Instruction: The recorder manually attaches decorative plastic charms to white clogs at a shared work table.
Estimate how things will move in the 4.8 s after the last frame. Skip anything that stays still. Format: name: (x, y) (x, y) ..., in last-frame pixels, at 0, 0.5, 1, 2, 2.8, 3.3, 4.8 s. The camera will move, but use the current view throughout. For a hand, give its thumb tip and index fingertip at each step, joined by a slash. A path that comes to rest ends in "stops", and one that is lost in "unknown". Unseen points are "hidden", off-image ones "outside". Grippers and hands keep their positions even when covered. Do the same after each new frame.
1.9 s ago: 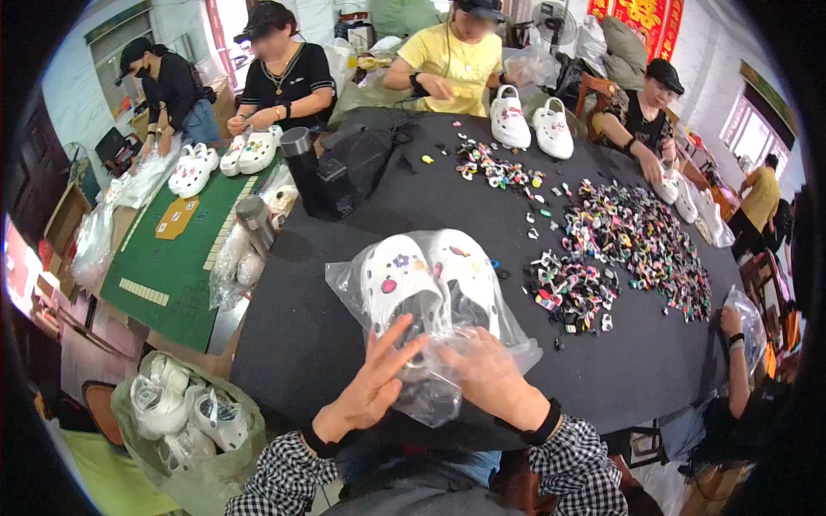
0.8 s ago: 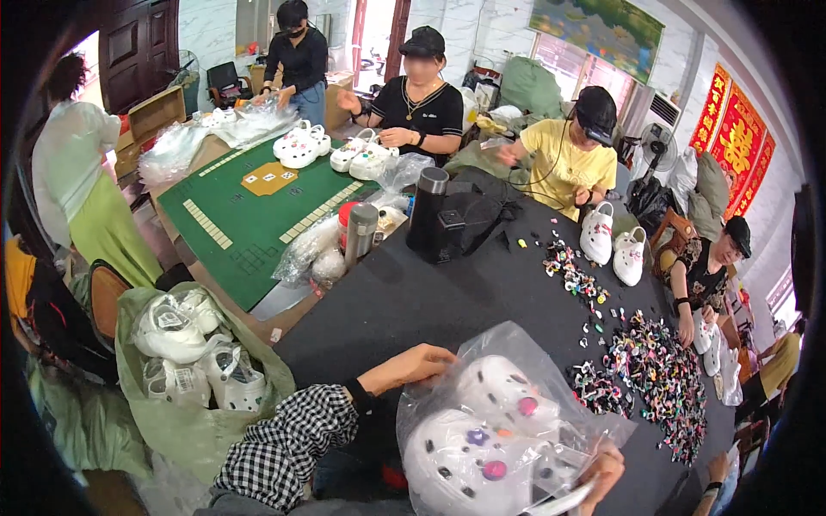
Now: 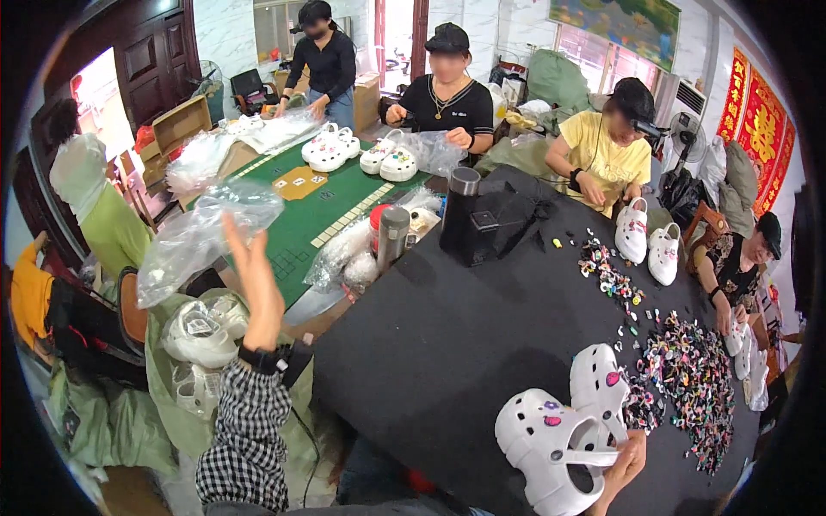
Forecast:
white clog with purple flower and pink charms: (549, 445) (526, 453) (520, 412) (516, 409) (512, 408) (525, 397) (518, 393)
white clog with pink, purple and yellow charms: (600, 400) (587, 407) (590, 394) (571, 422) (573, 421) (578, 415) (574, 410)
clear plastic bag: (206, 236) (346, 143) (352, 185) stops
left hand: (259, 234)/(228, 215) (374, 163)/(373, 135) (412, 230)/(422, 214) (504, 413)/(537, 381) (504, 416)/(537, 393) (505, 418)/(537, 394) (491, 377)/(491, 382)
right hand: (636, 441)/(618, 449) (609, 465)/(586, 475) (537, 433)/(544, 440) (523, 459)/(539, 462) (531, 480)/(550, 467) (520, 463)/(535, 437) (517, 467)/(538, 440)

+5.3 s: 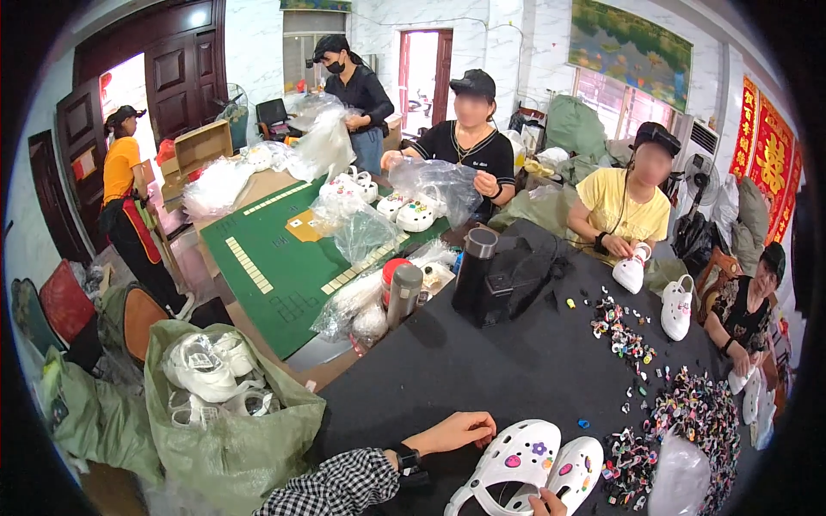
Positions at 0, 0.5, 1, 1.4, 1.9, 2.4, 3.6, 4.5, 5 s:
left hand: (491, 431)/(492, 434) (489, 429)/(492, 435) (489, 428)/(493, 432) (489, 427)/(492, 433) (491, 428)/(495, 433) (433, 264)/(421, 235) (529, 488)/(536, 469) outside/(529, 509) outside/(524, 512)
right hand: outside/(537, 498) outside/(545, 495) outside/(542, 499) outside/(540, 499) outside/(542, 497) outside/(541, 496) outside/(540, 508) (584, 512)/(577, 510) outside

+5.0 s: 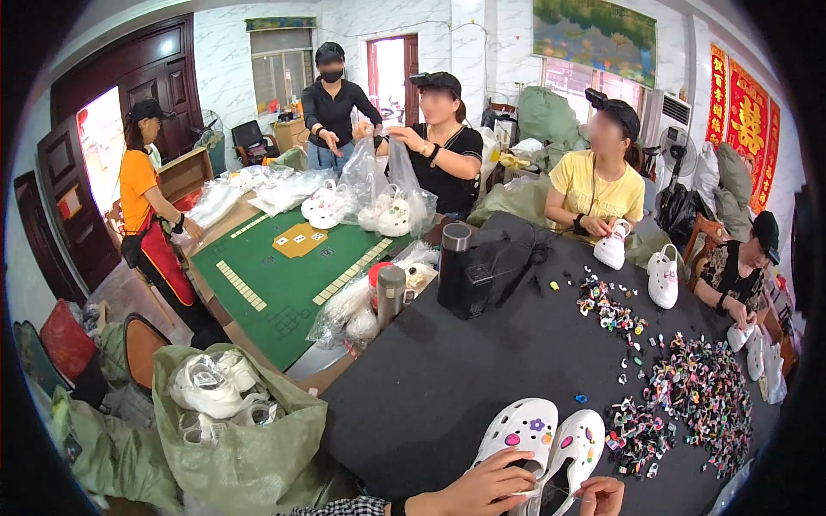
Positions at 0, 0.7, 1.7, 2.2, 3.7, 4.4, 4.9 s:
left hand: (528, 500)/(531, 488) (529, 499)/(536, 486) (542, 484)/(551, 475) (536, 496)/(539, 486) (528, 478)/(536, 472) (537, 486)/(549, 476) (536, 487)/(539, 484)
right hand: (589, 490)/(591, 489) outside/(579, 503) (553, 475)/(548, 474) (548, 483)/(545, 484) (546, 481)/(548, 478) (541, 482)/(546, 479) (538, 485)/(543, 482)

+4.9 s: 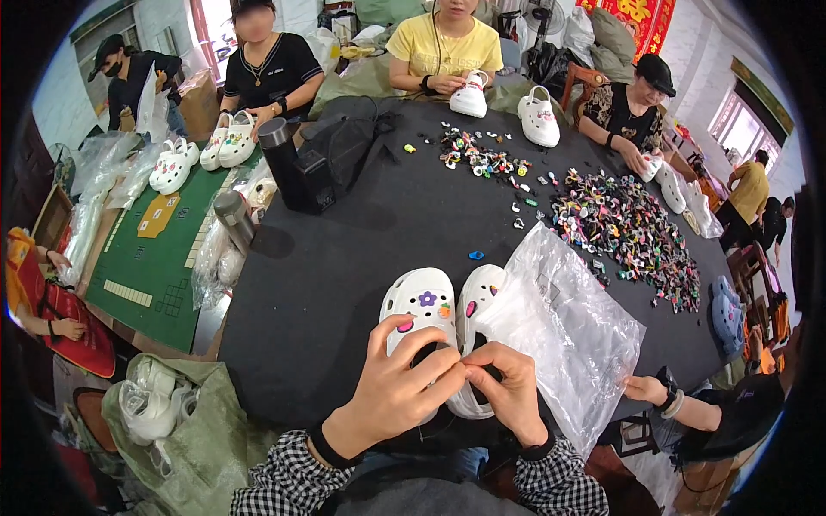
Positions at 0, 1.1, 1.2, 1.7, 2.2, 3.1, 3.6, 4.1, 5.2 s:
white clog with pink, purple and yellow charms: (480, 329) (474, 316) (474, 316) (474, 316) (474, 316) (474, 316) (474, 316) (476, 347) (486, 334)
clear plastic bag: (564, 335) (577, 318) (567, 326) (492, 318) (305, 426) (110, 251) stops
left hand: (454, 378)/(454, 373) (362, 327)/(361, 335) (360, 314)/(352, 316) (382, 335)/(387, 296) (269, 404)/(287, 342) (161, 245)/(145, 259) (190, 256)/(192, 256) (284, 290)/(302, 274) (418, 400)/(415, 363)
right hand: (459, 371)/(463, 366) (541, 409)/(540, 401) (539, 420)/(555, 389) (571, 370)/(562, 342) (336, 412)/(309, 414) (519, 363)/(502, 349) (519, 366)/(501, 354) (527, 388)/(524, 385) (459, 419)/(467, 391)

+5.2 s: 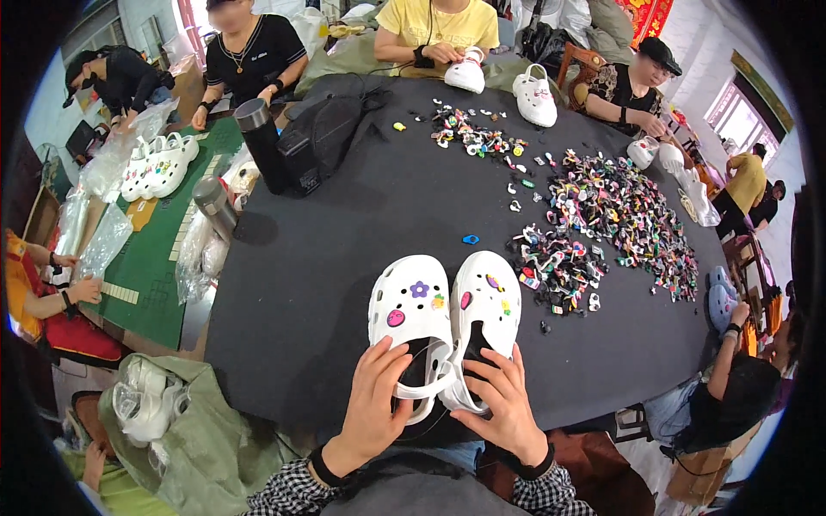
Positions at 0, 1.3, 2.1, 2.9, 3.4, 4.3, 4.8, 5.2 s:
white clog with purple flower and pink charms: (409, 329) (411, 320) (400, 324) (397, 330) (400, 333) (395, 320) (374, 306) (373, 306)
white clog with pink, purple and yellow charms: (483, 325) (485, 318) (473, 330) (474, 341) stops
small green charm: hidden hidden hidden (556, 316) (552, 303) (592, 348) (583, 302) (570, 256)
left hand: (411, 394)/(407, 358) (462, 409)/(467, 354) (448, 415)/(440, 375) (448, 409)/(448, 367) (394, 384)/(404, 356) (386, 323)/(408, 314) (364, 319)/(390, 317) (353, 317)/(376, 309)
right hand: (455, 413)/(463, 384) (482, 348)/(521, 304) (479, 353)/(500, 314) (554, 324)/(558, 319) (557, 307)/(553, 305) (601, 345)/(588, 343) (702, 492)/(698, 486) unknown

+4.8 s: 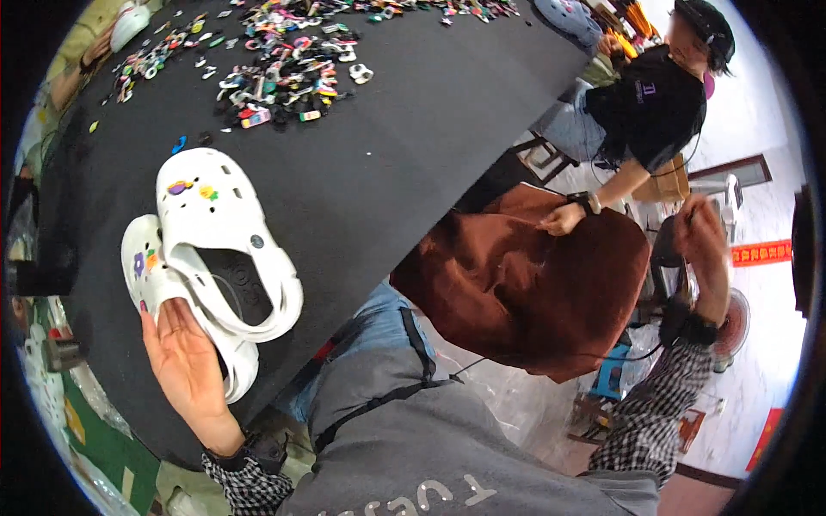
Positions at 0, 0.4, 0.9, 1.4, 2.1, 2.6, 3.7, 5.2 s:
white clog with purple flower and pink charms: (161, 290) (163, 289) (171, 287) (173, 295) (181, 292) (183, 292) (188, 288) (180, 286)
small green charm: (219, 95) (150, 79) (85, 73) (109, 175) (155, 262) (159, 264) (168, 263) (176, 267)
left hand: (146, 319)/(158, 293) (142, 325)/(151, 296) (162, 305)/(165, 284) (174, 292)/(174, 270) (190, 278)/(193, 260) (192, 274)/(197, 257) (200, 273)/(207, 259) (193, 282)/(193, 266)

